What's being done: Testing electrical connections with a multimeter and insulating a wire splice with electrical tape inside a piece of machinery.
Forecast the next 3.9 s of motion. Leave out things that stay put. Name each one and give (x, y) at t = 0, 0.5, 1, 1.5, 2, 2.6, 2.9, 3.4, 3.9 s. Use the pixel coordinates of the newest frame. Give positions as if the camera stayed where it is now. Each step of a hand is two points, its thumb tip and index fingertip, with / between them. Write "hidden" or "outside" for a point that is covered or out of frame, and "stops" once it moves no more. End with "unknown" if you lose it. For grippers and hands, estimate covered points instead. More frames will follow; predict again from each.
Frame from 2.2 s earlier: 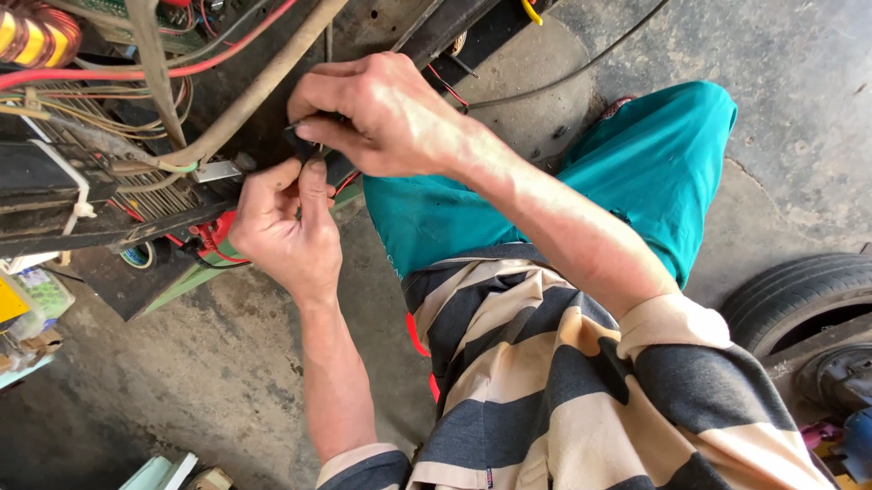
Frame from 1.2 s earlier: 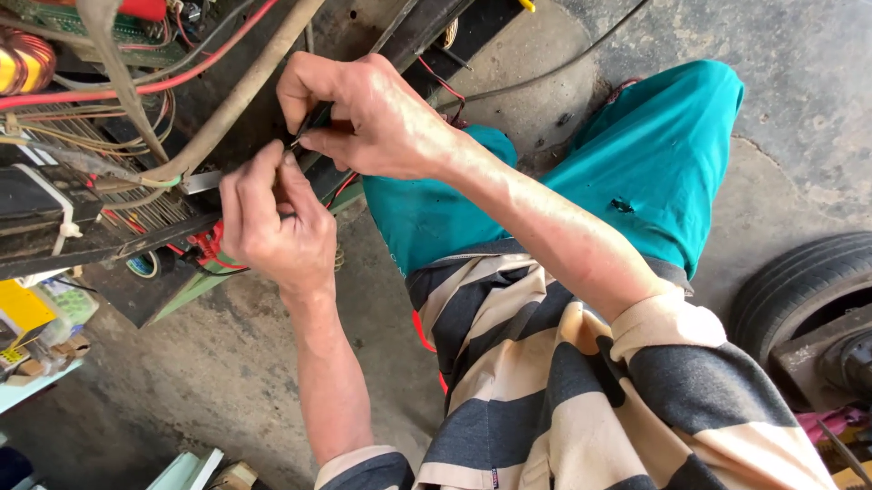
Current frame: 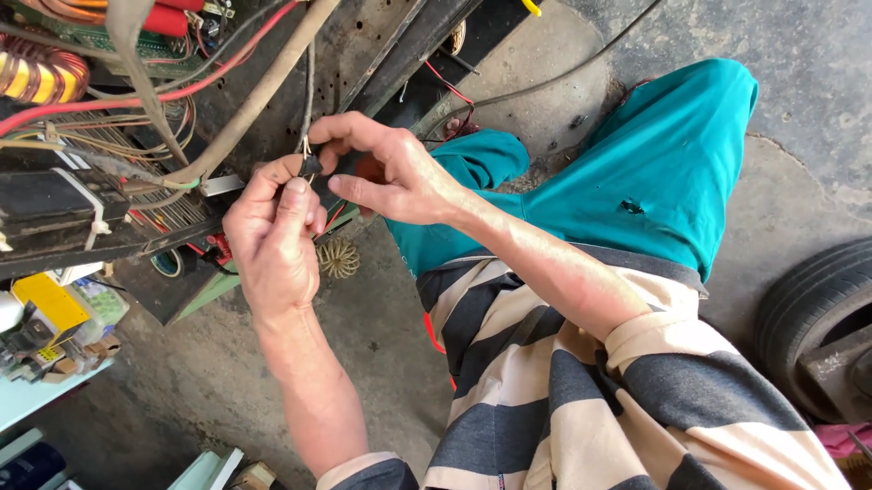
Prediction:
black electrical tape strip: (309, 166) (311, 172) (308, 179) (306, 178) (324, 179) (306, 182) (311, 182) (290, 178) (286, 160)
thin grey spliced cable: (309, 95) (310, 96) (308, 103) (308, 100) (316, 107) (315, 103) (302, 155) (320, 83) (323, 73)
left hand: (301, 182)/(309, 167) (305, 181)/(315, 169) (296, 196)/(308, 179) (298, 192)/(316, 182) (300, 183)/(315, 169) (327, 184)/(311, 193) (315, 187)/(301, 191) (315, 189)/(303, 191) (304, 179)/(290, 179)
right hand: (335, 180)/(311, 135) (318, 180)/(312, 153) (348, 178)/(324, 155) (320, 169)/(316, 162) (351, 181)/(362, 187) (302, 169)/(317, 192) (345, 174)/(286, 142) (312, 178)/(308, 169) (309, 167)/(303, 157)

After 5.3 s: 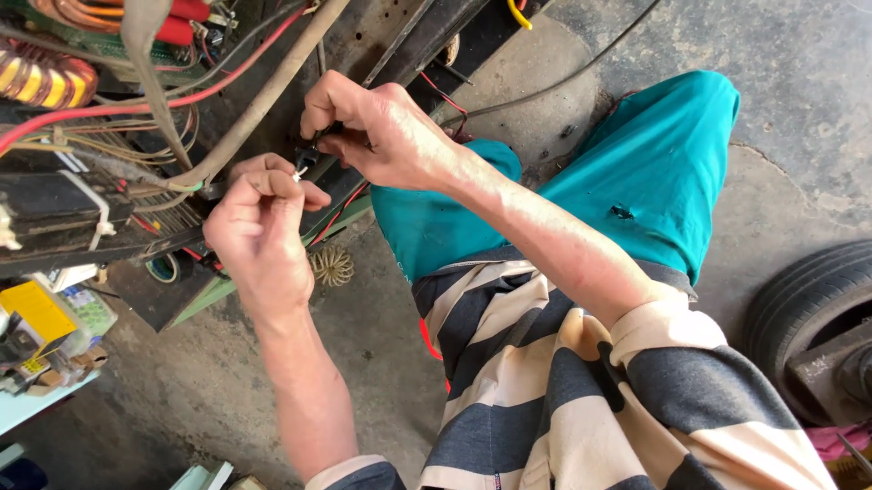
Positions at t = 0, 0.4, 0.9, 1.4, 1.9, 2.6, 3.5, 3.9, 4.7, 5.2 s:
black electrical tape strip: (307, 152) (307, 157) (316, 170) (330, 170) (318, 165) (313, 167) (303, 166) (312, 146) (310, 149) (302, 156)
thin grey spliced cable: (322, 60) (321, 62) (317, 94) (321, 97) (318, 98) (321, 85) (326, 67) (328, 52) (327, 63) (314, 87)
left hand: (303, 195)/(302, 194) (307, 180)/(300, 159) (321, 191)/(309, 171) (334, 191)/(327, 171) (317, 173)/(319, 164) (318, 182)/(313, 167) (302, 171)/(296, 167) (308, 174)/(301, 154) (308, 171)/(302, 158) (311, 173)/(306, 162)
right hand: (335, 149)/(323, 127) (325, 148)/(330, 128) (340, 174)/(346, 156) (346, 170)/(340, 169) (345, 165)/(327, 153) (337, 179)/(293, 145) (302, 150)/(311, 140) (348, 162)/(308, 112) (321, 134)/(319, 121) (342, 141)/(360, 119)

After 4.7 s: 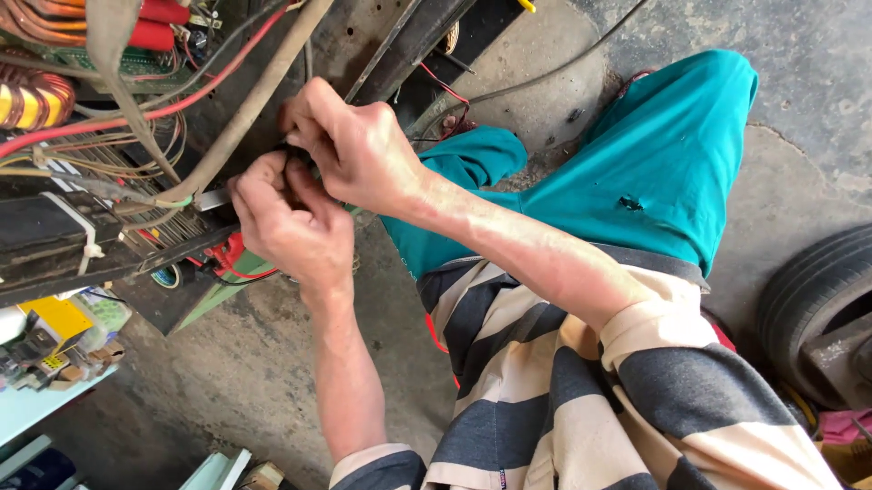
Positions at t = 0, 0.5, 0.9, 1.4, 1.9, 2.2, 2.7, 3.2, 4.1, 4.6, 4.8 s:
black electrical tape strip: (296, 152) (289, 159) (288, 164) (301, 166) (317, 167) (324, 169) (322, 167) (316, 164) (316, 175) (302, 166) (289, 171)
thin grey spliced cable: (308, 61) (297, 87) (296, 86) (302, 94) (311, 93) (310, 92) (304, 99) (304, 100) (303, 106) (304, 130) (295, 74)
left hand: (295, 175)/(288, 161) (298, 176)/(293, 166) (293, 177)/(293, 169) (295, 174)/(305, 168) (310, 177)/(319, 175) (333, 178)/(323, 171) (315, 182)/(316, 178) (319, 174)/(317, 171) (325, 182)/(311, 174) (303, 184)/(308, 183) (293, 189)/(298, 182)
right hand: (306, 137)/(301, 124) (327, 143)/(344, 121) (309, 175)/(303, 133) (322, 170)/(320, 125) (330, 173)/(321, 156) (344, 162)/(338, 160) (367, 150)/(355, 150) (328, 162)/(329, 166) (328, 169)/(334, 182) (321, 147)/(263, 109) (298, 149)/(282, 133)

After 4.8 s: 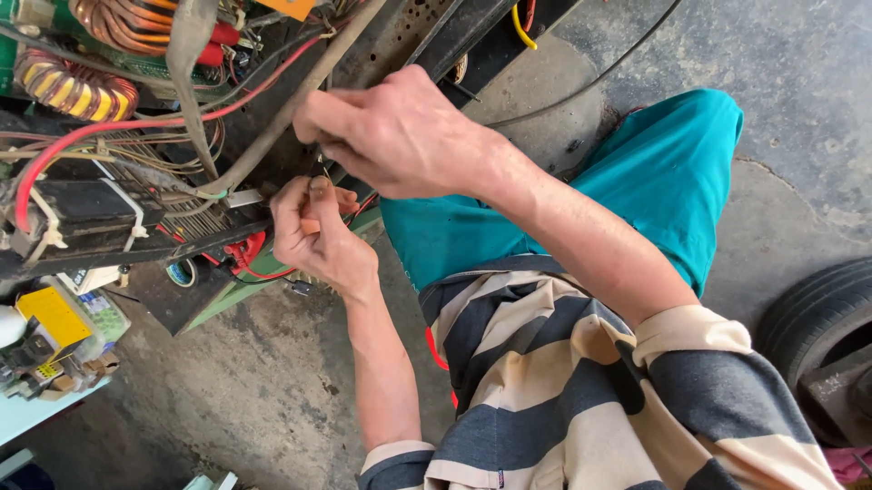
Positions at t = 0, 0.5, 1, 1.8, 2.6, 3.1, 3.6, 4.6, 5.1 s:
thin grey spliced cable: (331, 83) (331, 79) (334, 78) (340, 76) (335, 114) (328, 113) (328, 97) (340, 83) (345, 78)
left hand: (320, 185)/(325, 179) (313, 177)/(312, 173) (286, 164)/(313, 186) (316, 174)/(310, 162) (330, 181)/(341, 186) (319, 175)/(327, 175) (311, 195)/(322, 179) (317, 193)/(310, 172) (315, 169)/(313, 163)
right hand: (331, 146)/(320, 129) (339, 160)/(319, 155) (329, 158)/(309, 151) (331, 152)/(313, 143) (341, 176)/(332, 172) (327, 163)/(324, 172) (342, 149)/(311, 134) (328, 174)/(325, 167) (352, 159)/(323, 143)

